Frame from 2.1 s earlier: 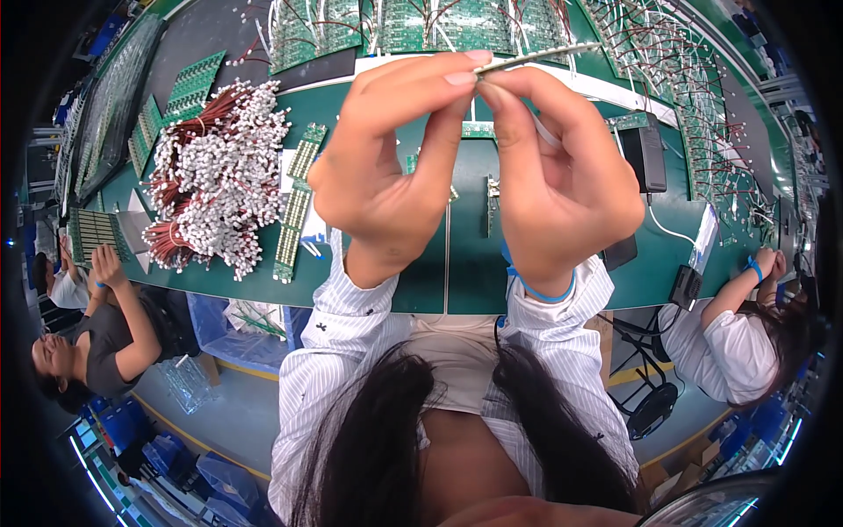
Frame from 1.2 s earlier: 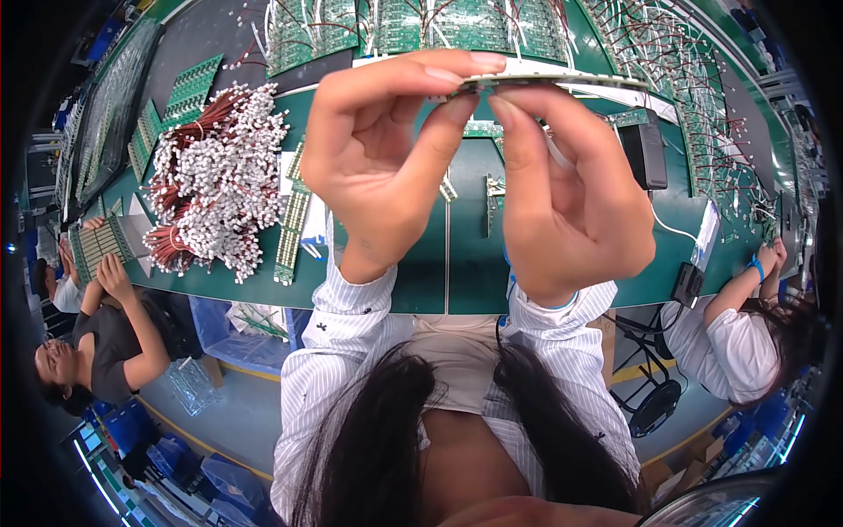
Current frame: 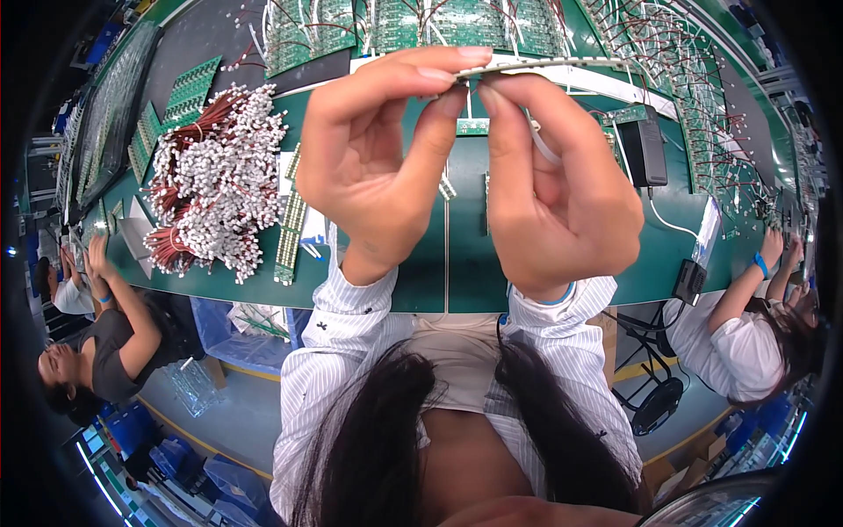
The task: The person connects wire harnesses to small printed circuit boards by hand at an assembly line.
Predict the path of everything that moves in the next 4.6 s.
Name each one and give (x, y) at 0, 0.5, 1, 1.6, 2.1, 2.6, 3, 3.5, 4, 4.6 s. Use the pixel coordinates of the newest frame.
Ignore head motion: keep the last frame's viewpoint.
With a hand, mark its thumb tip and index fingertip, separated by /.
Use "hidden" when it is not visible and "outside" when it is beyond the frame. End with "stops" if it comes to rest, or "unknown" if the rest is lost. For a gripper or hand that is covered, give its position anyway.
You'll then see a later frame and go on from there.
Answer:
long narrow green circuit board: (540, 63) (536, 61) (527, 58) (490, 29) (444, 40) (373, 40) (378, 43) (345, 45) (311, 39) (369, 64)
green circuit board with ribbon cable and red wire: (544, 148) (537, 150) (534, 148) (514, 155) (499, 111) (360, 148) (368, 124) (426, 80) (443, 87) (466, 177)
left hand: (461, 97)/(423, 68) (458, 96)/(426, 67) (452, 91)/(439, 70) (431, 76)/(415, 58) (408, 71)/(364, 47) (343, 68)/(296, 41) (345, 69)/(304, 40) (313, 71)/(284, 45) (284, 65)/(256, 47) (362, 48)/(357, 26)
right hand: (503, 103)/(511, 78) (498, 102)/(504, 80) (493, 95)/(497, 76) (460, 107)/(458, 72) (447, 110)/(464, 74) (419, 131)/(412, 117) (384, 114)/(376, 112) (443, 56)/(402, 3) (542, 19)/(505, 4) (587, 50)/(507, 56)

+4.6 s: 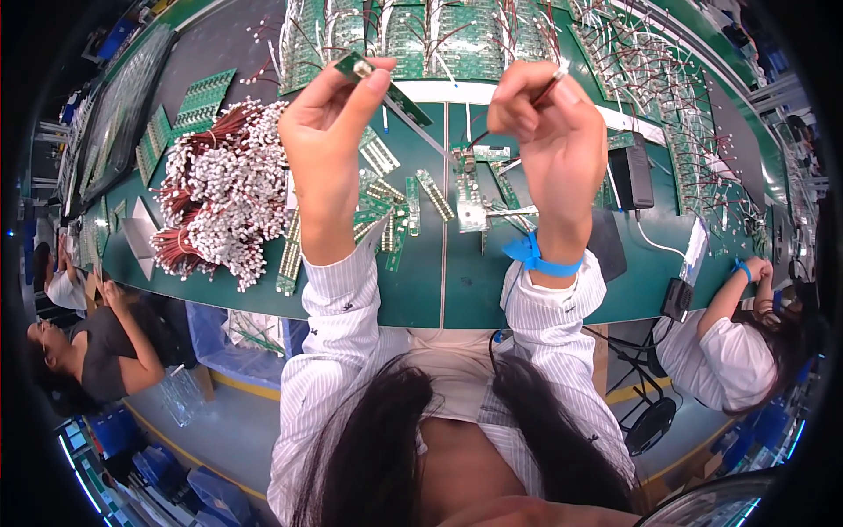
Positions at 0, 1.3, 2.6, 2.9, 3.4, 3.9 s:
long narrow green circuit board: (387, 91) (464, 99) (767, 270) hidden hidden hidden
green circuit board with ribbon cable and red wire: (485, 229) (485, 229) (485, 229) (485, 229) (485, 229) (508, 194)
left hand: (382, 76)/(378, 56) (460, 124)/(455, 95) (386, 129)/(417, 88) (274, 144)/(288, 65) (182, 200)/(179, 119) (480, 183)/(458, 149)
right hand: (574, 85)/(506, 90) (468, 128)/(478, 135) (757, 269)/(758, 265) (742, 258)/(745, 256) (525, 243)/(539, 233) (490, 220)/(499, 219)

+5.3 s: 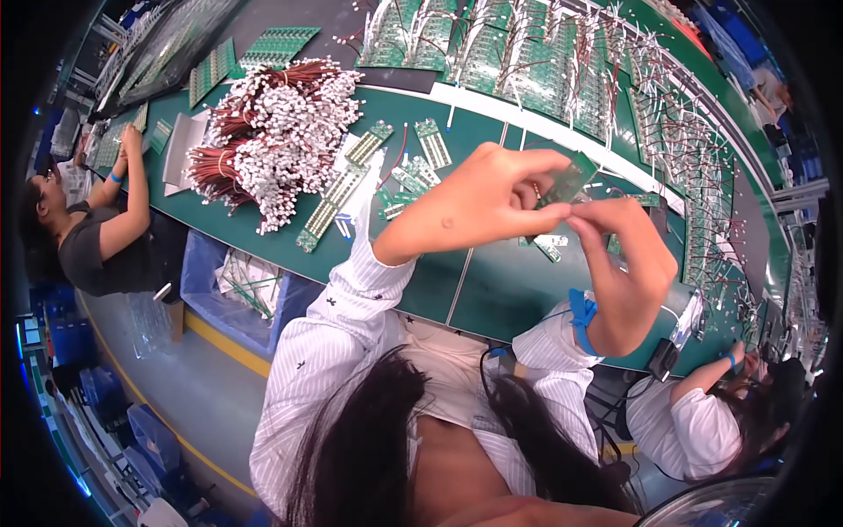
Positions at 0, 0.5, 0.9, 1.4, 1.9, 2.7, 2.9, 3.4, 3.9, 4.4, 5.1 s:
green circuit board with ribbon cable and red wire: (568, 183) (550, 191) (583, 217) (584, 211) (570, 208) (550, 205) (555, 200) (577, 185) (598, 169) (594, 168) (604, 170)
long narrow green circuit board: (491, 206) (491, 206) (479, 209) (519, 147) (575, 136) (520, 72) (524, 72) (567, 89) (545, 82) (548, 89) (559, 110)
left hand: (557, 218)/(567, 174) (557, 189)/(562, 162) (492, 186)/(464, 183) (519, 131)/(532, 140) (547, 151)/(571, 119) (517, 87)/(538, 83) (521, 91)/(542, 83) (565, 118)/(575, 75) (555, 106)/(552, 75) (557, 111)/(550, 75) (562, 118)/(557, 87)
right hand: (586, 221)/(596, 208) (623, 179)/(618, 173) (631, 179)/(631, 174) (629, 174)/(647, 163) (561, 149)/(576, 156) (563, 143)/(565, 155) (589, 143)/(585, 158) (620, 156)/(612, 169) (623, 140)/(611, 151) (625, 143)/(613, 147) (621, 141)/(609, 143)

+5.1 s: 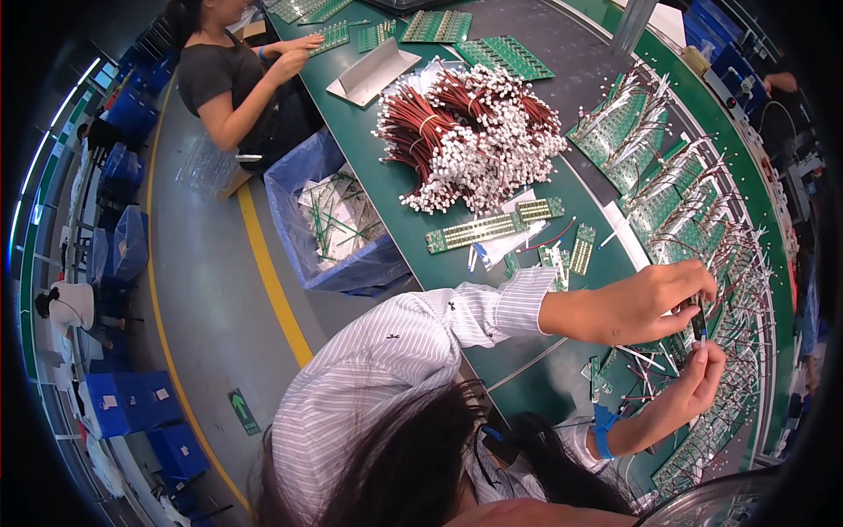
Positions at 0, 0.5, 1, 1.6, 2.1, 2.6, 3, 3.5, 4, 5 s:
long narrow green circuit board: (699, 316) (700, 321) (700, 321) (698, 321) (701, 323) (696, 328) (692, 326) (696, 336) (701, 337) (704, 314)
left hand: (692, 317)/(706, 298) (693, 319)/(702, 309) (693, 316)/(703, 308) (693, 316)/(701, 311) (691, 318)/(702, 310) (690, 336)/(702, 328) (695, 348)/(700, 333) (691, 341)/(697, 334) (690, 335)/(702, 330) (686, 297)/(702, 291)

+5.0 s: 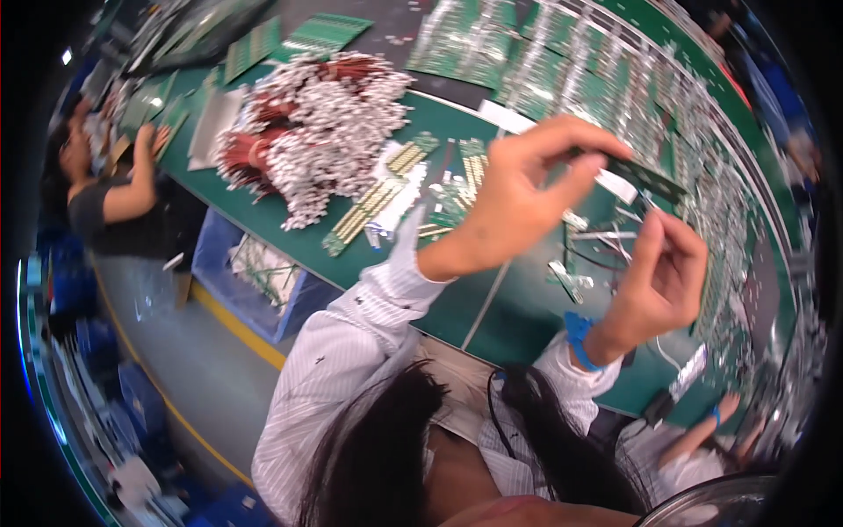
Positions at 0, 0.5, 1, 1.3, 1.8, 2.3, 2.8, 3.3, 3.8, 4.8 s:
green circuit board with ribbon cable and red wire: hidden (639, 274) (639, 274) (638, 273) (637, 267) (638, 265) (630, 265) (633, 263) (635, 238) (518, 176)
long narrow green circuit board: (635, 174) (645, 185) (643, 188) (641, 189) (631, 185) (646, 184) (645, 186) (643, 188) (604, 157) (572, 104)
left hand: (599, 165)/(618, 147) (606, 180)/(621, 153) (604, 180)/(620, 158) (604, 181)/(619, 159) (598, 178)/(617, 166) (599, 186)/(623, 172) unknown
right hand: (649, 216)/(663, 212) (627, 216)/(644, 214) (622, 212)/(639, 210) (620, 212)/(637, 210) (620, 206)/(635, 204) (620, 201)/(638, 197) (616, 199)/(634, 193) (613, 202)/(631, 194) (613, 210)/(625, 183) (538, 170)/(527, 143)

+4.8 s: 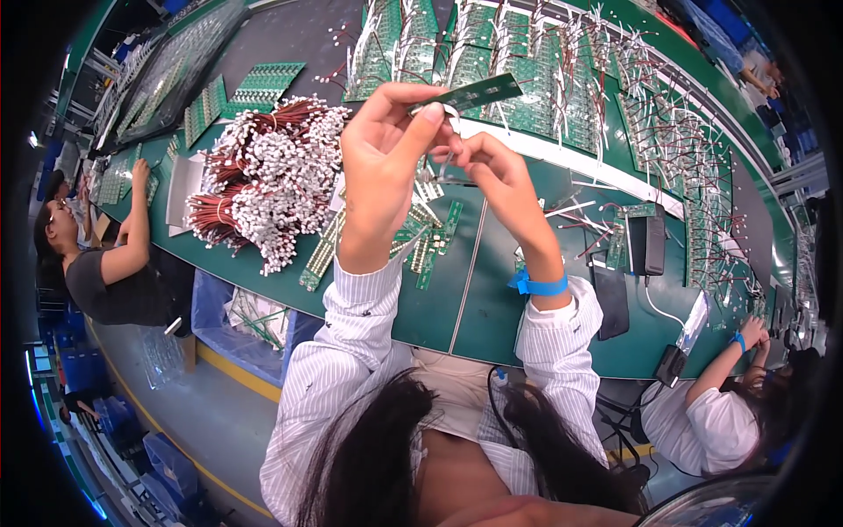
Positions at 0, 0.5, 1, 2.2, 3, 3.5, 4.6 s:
green circuit board with ribbon cable and red wire: (441, 178) (457, 209) (454, 170) (519, 220) (529, 207) (528, 202) hidden
long narrow green circuit board: (464, 96) (469, 104) (472, 107) (496, 140) (491, 149) (493, 143) (496, 140)
left hand: (435, 109)/(439, 92) (440, 113)/(445, 100) (442, 116)/(447, 99) (488, 142)/(485, 123) (484, 154)/(503, 132) (482, 147)/(485, 116) (480, 148)/(498, 123)
right hand: (466, 166)/(448, 144) (459, 176)/(433, 179) (470, 151)/(443, 145) (555, 171)/(539, 170) (512, 184)/(511, 185) (514, 176)/(519, 175) (513, 169)/(520, 162)

